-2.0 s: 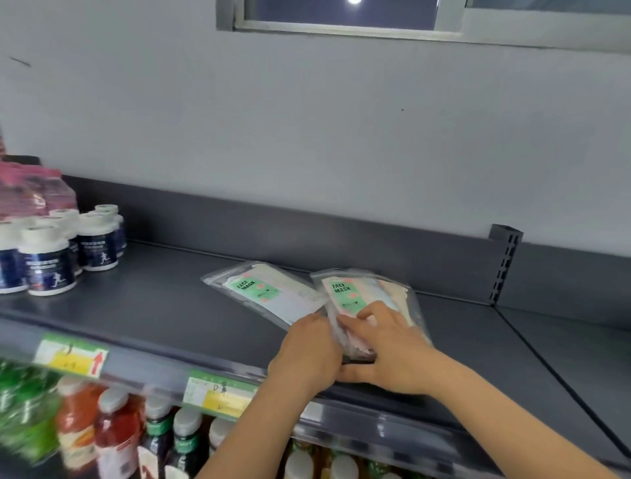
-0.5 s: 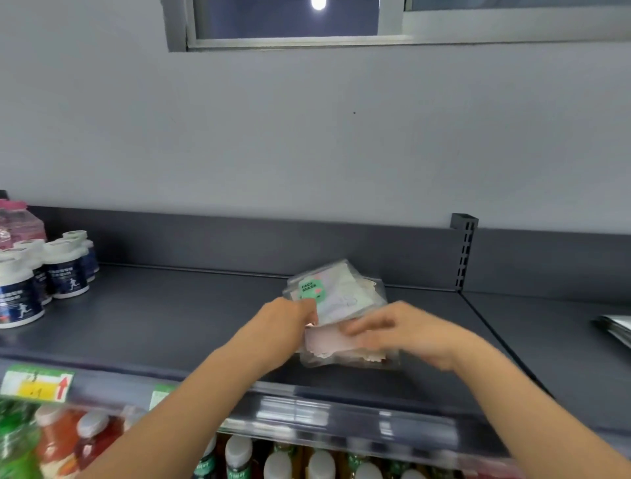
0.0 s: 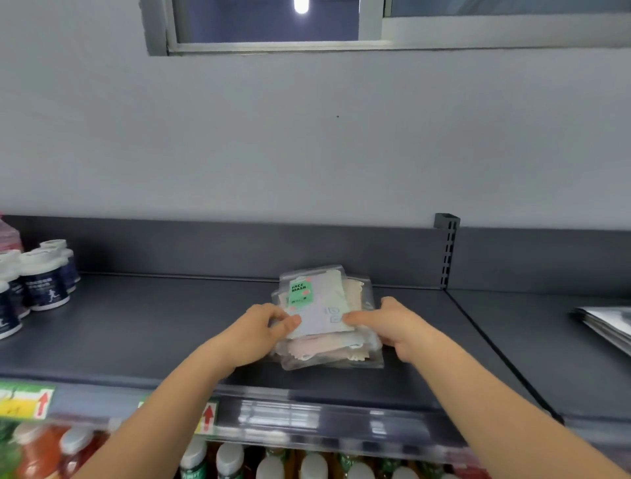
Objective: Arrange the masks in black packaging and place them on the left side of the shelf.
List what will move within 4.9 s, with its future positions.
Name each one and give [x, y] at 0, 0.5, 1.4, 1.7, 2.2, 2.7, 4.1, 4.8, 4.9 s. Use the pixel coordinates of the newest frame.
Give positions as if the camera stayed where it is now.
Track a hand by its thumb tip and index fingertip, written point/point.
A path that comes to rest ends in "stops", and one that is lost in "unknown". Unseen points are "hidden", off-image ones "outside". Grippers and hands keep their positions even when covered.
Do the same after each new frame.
stack of white face mask packs with green labels: [324, 314] [330, 313] [397, 270] [494, 266] outside outside outside outside outside
left hand: [299, 317]/[294, 320] [325, 343]/[315, 310] [362, 326]/[343, 286] [417, 323]/[394, 287] outside/[622, 273] outside outside/[587, 261] outside/[597, 278] outside/[575, 290]
right hand: [339, 315]/[372, 306] [351, 329]/[350, 303] [385, 322]/[409, 265] [443, 320]/[485, 264] outside outside outside outside outside

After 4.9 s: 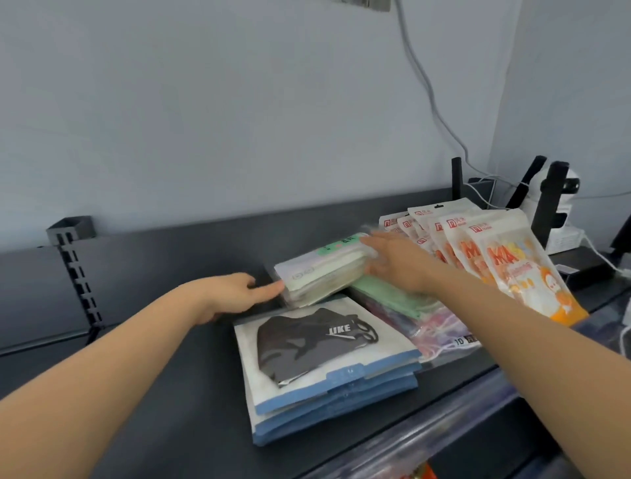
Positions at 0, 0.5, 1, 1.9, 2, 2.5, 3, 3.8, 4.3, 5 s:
stack of white face mask packs with green labels: [323, 265] [343, 258] stops
stack of black mask packs with blue trim: [321, 353] [319, 352] [312, 368] [232, 341] [204, 315] [132, 349] hidden hidden hidden hidden
left hand: [285, 282]/[259, 283] [275, 339]/[254, 305] [262, 362]/[250, 345] [163, 355]/[195, 364] [142, 383]/[142, 336] outside unknown
right hand: [364, 263]/[358, 233] [357, 335]/[364, 310] [337, 356]/[357, 308] [292, 384]/[302, 291] [271, 382]/[306, 250] [198, 420]/[220, 305] unknown

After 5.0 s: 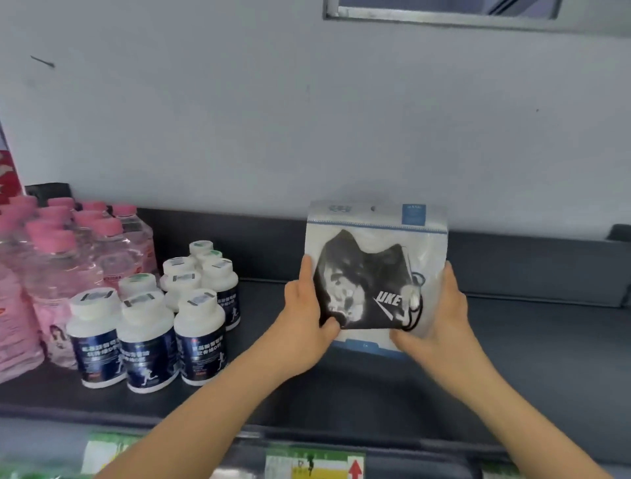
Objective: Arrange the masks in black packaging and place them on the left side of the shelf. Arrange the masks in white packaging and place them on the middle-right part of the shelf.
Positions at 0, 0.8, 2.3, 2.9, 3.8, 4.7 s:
stack of black mask packs with blue trim: [373, 278] [340, 254] [335, 265] [339, 277] hidden hidden
left hand: [337, 315]/[305, 250] [315, 301]/[287, 236] [323, 328]/[293, 264] [505, 392]/[500, 343] outside outside
right hand: [387, 331]/[424, 261] [358, 299]/[390, 239] [367, 331]/[397, 276] [582, 378]/[581, 306] unknown

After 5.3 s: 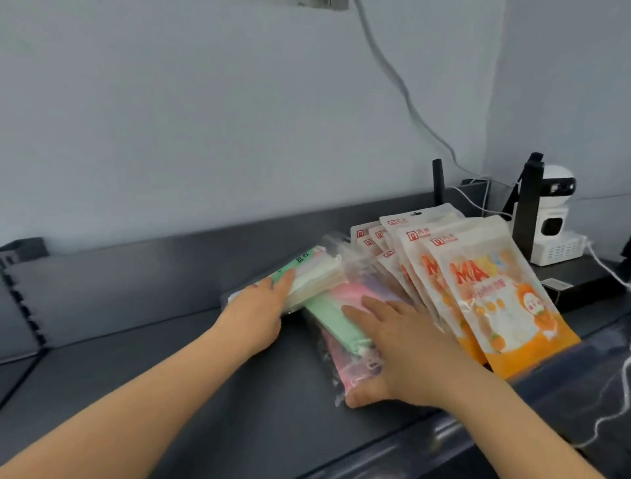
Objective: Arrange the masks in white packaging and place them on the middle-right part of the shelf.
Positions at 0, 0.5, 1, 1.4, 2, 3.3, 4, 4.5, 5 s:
stack of white face mask packs with green labels: [299, 277] [238, 286] [208, 334] [162, 341] [162, 341] [162, 341] [162, 341] [162, 341] [201, 323]
stack of pink and green mask packs: [350, 316] [339, 309] [335, 289] [334, 292] [332, 292] [292, 284] [281, 317] stops
left hand: [275, 310]/[289, 263] [187, 315]/[221, 272] [201, 372]/[219, 300] [359, 277]/[356, 301] [342, 313]/[308, 275] [287, 319]/[200, 218] [236, 369]/[215, 279] [212, 375]/[184, 291] [146, 375]/[144, 331]
right hand: [342, 399]/[338, 296] [335, 368]/[331, 295] [341, 329]/[346, 275] [339, 345]/[343, 288] [360, 323]/[367, 290] [257, 355]/[313, 274] [261, 369]/[307, 293] [268, 373]/[306, 297] [272, 366]/[304, 300]

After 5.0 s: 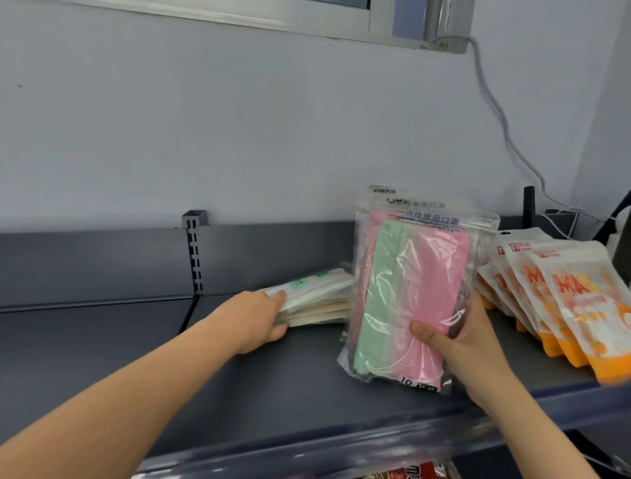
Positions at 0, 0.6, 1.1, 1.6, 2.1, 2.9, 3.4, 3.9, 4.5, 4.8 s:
stack of white face mask packs with green labels: [304, 299] [319, 296] [302, 296] [286, 296] stops
stack of pink and green mask packs: [409, 296] [412, 298] [361, 281] [112, 316] outside outside outside outside outside outside
left hand: [288, 323]/[281, 292] [334, 308]/[314, 266] [349, 334]/[290, 242] [71, 388]/outside outside outside outside outside outside outside
right hand: [408, 326]/[446, 276] [406, 325]/[444, 278] [346, 333]/[382, 270] [72, 392]/[171, 279] outside outside outside outside outside outside

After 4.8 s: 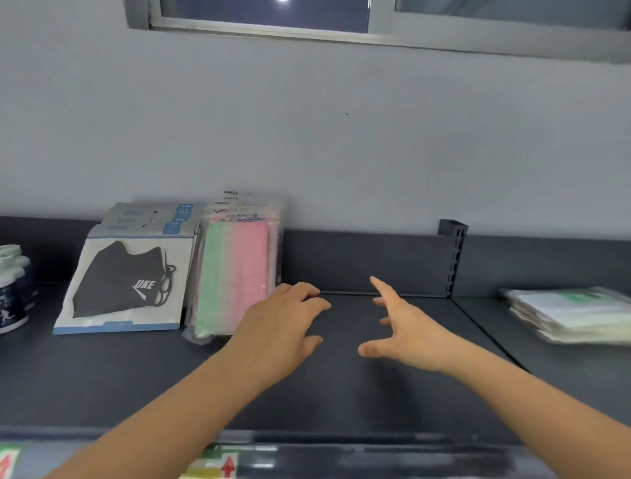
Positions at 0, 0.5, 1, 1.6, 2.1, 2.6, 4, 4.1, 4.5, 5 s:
stack of white face mask packs with green labels: [572, 313] [572, 313] [572, 313] [584, 315] [608, 281] [584, 280] [347, 251] [334, 246] [333, 245] [323, 249]
left hand: [326, 328]/[334, 290] [504, 351]/[503, 309] [624, 359]/[602, 311] [597, 348]/[556, 304] [615, 307]/[555, 235] [602, 288]/[587, 270] [340, 290]/[304, 221] [321, 283]/[285, 218] [298, 285]/[272, 219] [240, 328]/[279, 269]
right hand: [354, 351]/[367, 272] [539, 367]/[533, 289] outside outside outside outside [360, 261]/[377, 236] [344, 257]/[361, 232] [342, 253]/[355, 235] [319, 270]/[357, 235]

